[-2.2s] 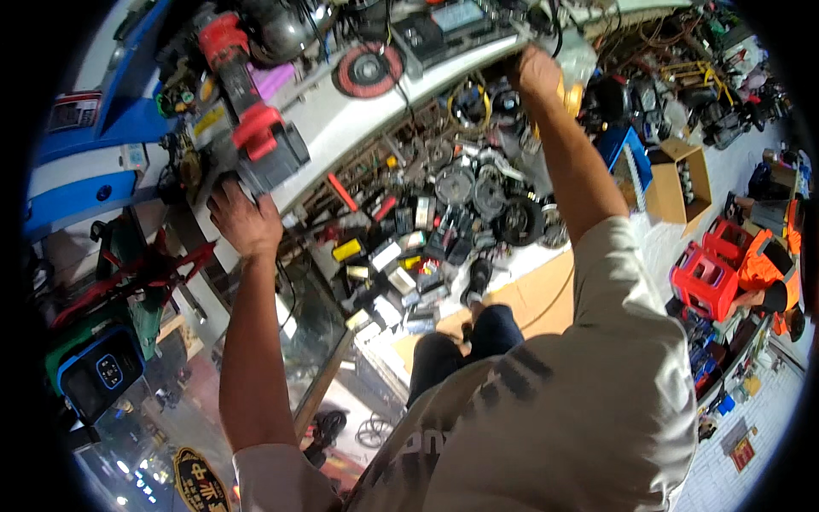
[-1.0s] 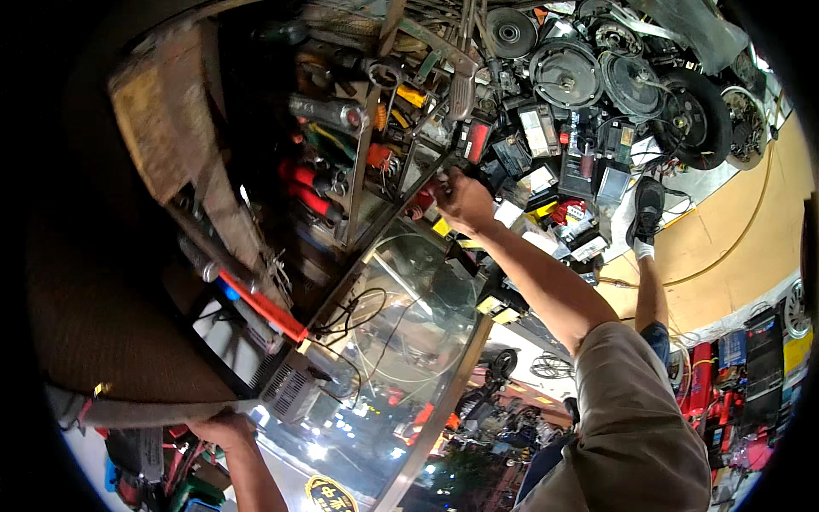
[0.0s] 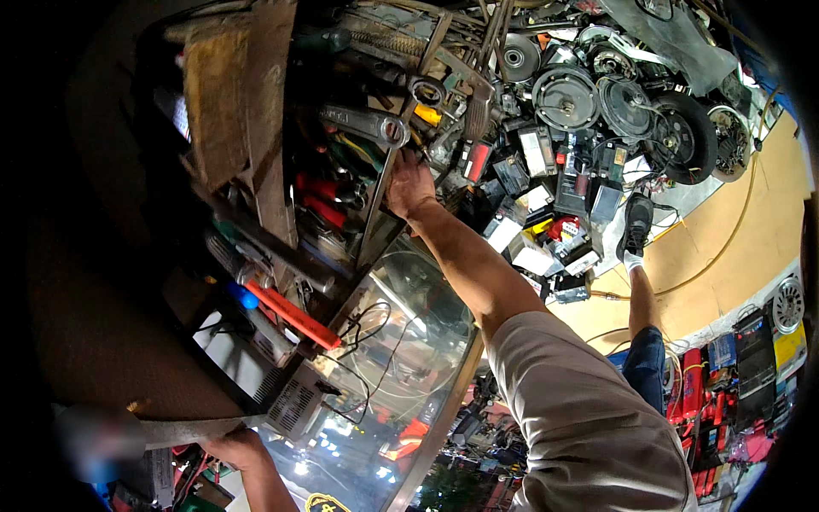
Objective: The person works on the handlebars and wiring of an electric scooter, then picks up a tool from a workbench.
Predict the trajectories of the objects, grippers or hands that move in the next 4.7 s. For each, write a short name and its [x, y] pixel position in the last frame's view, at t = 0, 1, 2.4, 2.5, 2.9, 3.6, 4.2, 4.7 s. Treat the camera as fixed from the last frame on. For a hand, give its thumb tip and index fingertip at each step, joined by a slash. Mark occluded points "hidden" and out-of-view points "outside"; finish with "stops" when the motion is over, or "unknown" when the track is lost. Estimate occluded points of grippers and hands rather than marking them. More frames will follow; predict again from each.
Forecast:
hex key set in orange holder: hidden [649, 459] outside outside outside outside outside outside
left hand: [187, 419]/[183, 397] [493, 508]/outside outside outside outside outside outside outside
right hand: [388, 174]/[390, 161] [645, 473]/[662, 449] outside outside outside outside outside outside

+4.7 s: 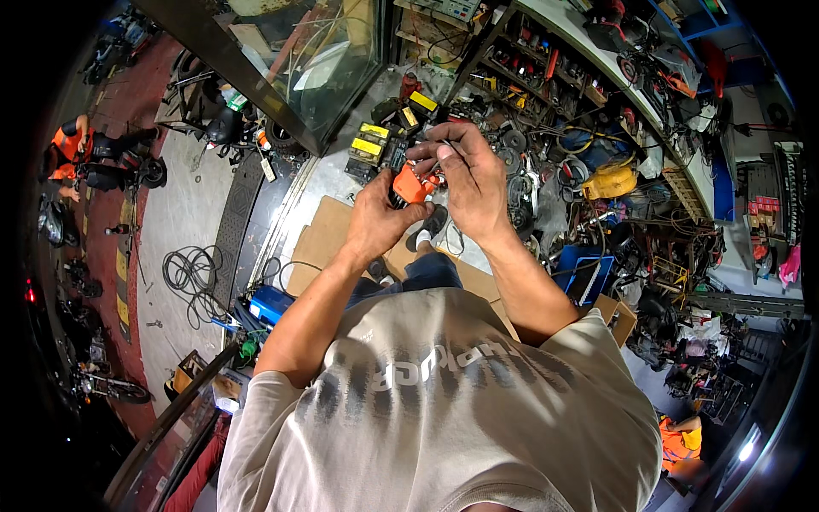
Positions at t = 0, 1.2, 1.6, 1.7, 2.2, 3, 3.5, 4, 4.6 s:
hex key set in orange holder: [412, 183] [413, 185] [417, 182] [421, 181] [428, 184] [432, 187] [442, 185] [432, 193] [430, 189]
left hand: [430, 209]/[407, 190] [433, 208]/[424, 187] [430, 195]/[428, 182] [433, 193]/[429, 182] [440, 193]/[433, 183] [446, 185]/[437, 190] [451, 193]/[436, 189] [411, 165]/[439, 186] [419, 155]/[440, 179]
right hand: [448, 145]/[433, 140] [440, 176]/[423, 161] [449, 179]/[446, 151] [449, 182]/[446, 160] [451, 189]/[456, 179] [458, 192]/[456, 195] [453, 182]/[474, 171] [456, 187]/[462, 179] [449, 168]/[457, 159]

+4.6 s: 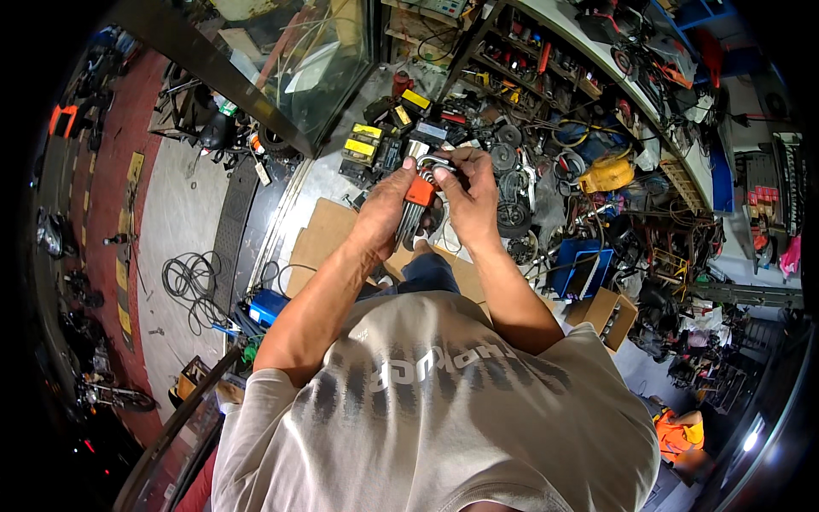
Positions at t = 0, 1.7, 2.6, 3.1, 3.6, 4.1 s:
hex key set in orange holder: [420, 192] [431, 191] [447, 202] [464, 168] [513, 160] [462, 126]
left hand: [407, 159]/[430, 181] [443, 197]/[443, 198] [454, 205]/[458, 200] [471, 165]/[471, 162] [538, 109]/[522, 101] [537, 7]/outside
right hand: [439, 171]/[447, 161] [454, 187]/[461, 198] [462, 189]/[481, 202] [490, 192]/[481, 186] [507, 176]/[504, 183] [460, 128]/[457, 132]

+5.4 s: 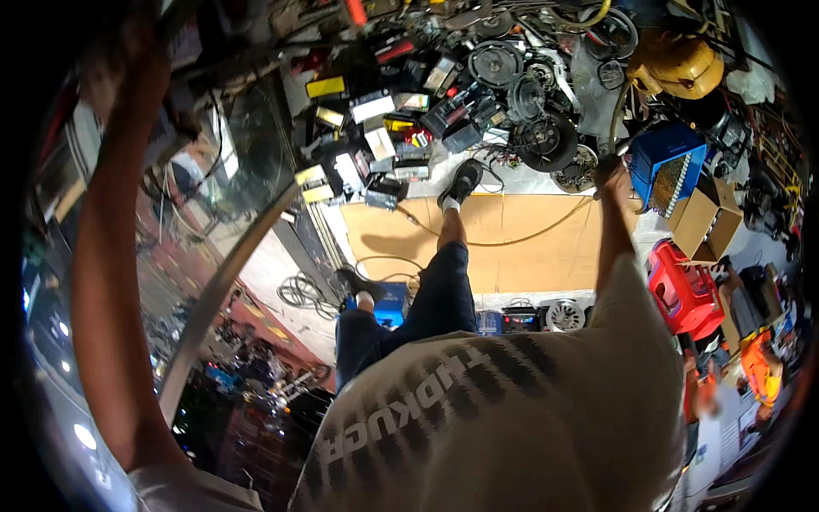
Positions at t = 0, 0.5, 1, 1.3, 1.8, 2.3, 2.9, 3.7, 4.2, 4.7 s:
long tan air hose: [594, 198] [592, 248] [641, 284] [720, 359] [695, 211] [713, 270] [723, 171] hidden hidden hidden
right hand: [599, 156]/[610, 155] [524, 331]/[530, 338] [561, 327]/[566, 327] [714, 397]/[720, 387] [757, 288]/[772, 282] unknown

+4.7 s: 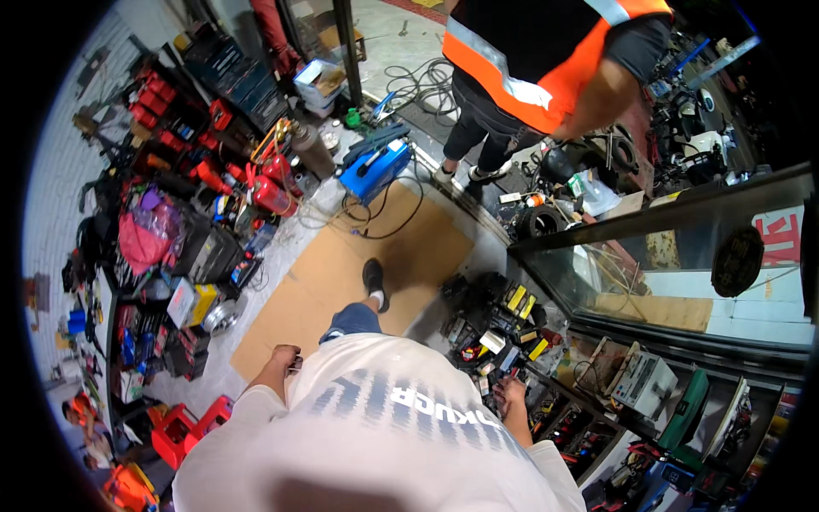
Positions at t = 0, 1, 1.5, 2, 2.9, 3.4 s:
left hand: [298, 348]/[300, 352] [350, 203]/[345, 210] [422, 124]/[419, 128] [432, 80]/[431, 84] [441, 85]/[438, 90] [452, 81]/[451, 84]
right hand: [504, 379]/[502, 376] [531, 253]/[530, 259] [575, 198]/[573, 203] [572, 186]/[572, 189] [564, 202]/[563, 205] [576, 176]/[574, 179]

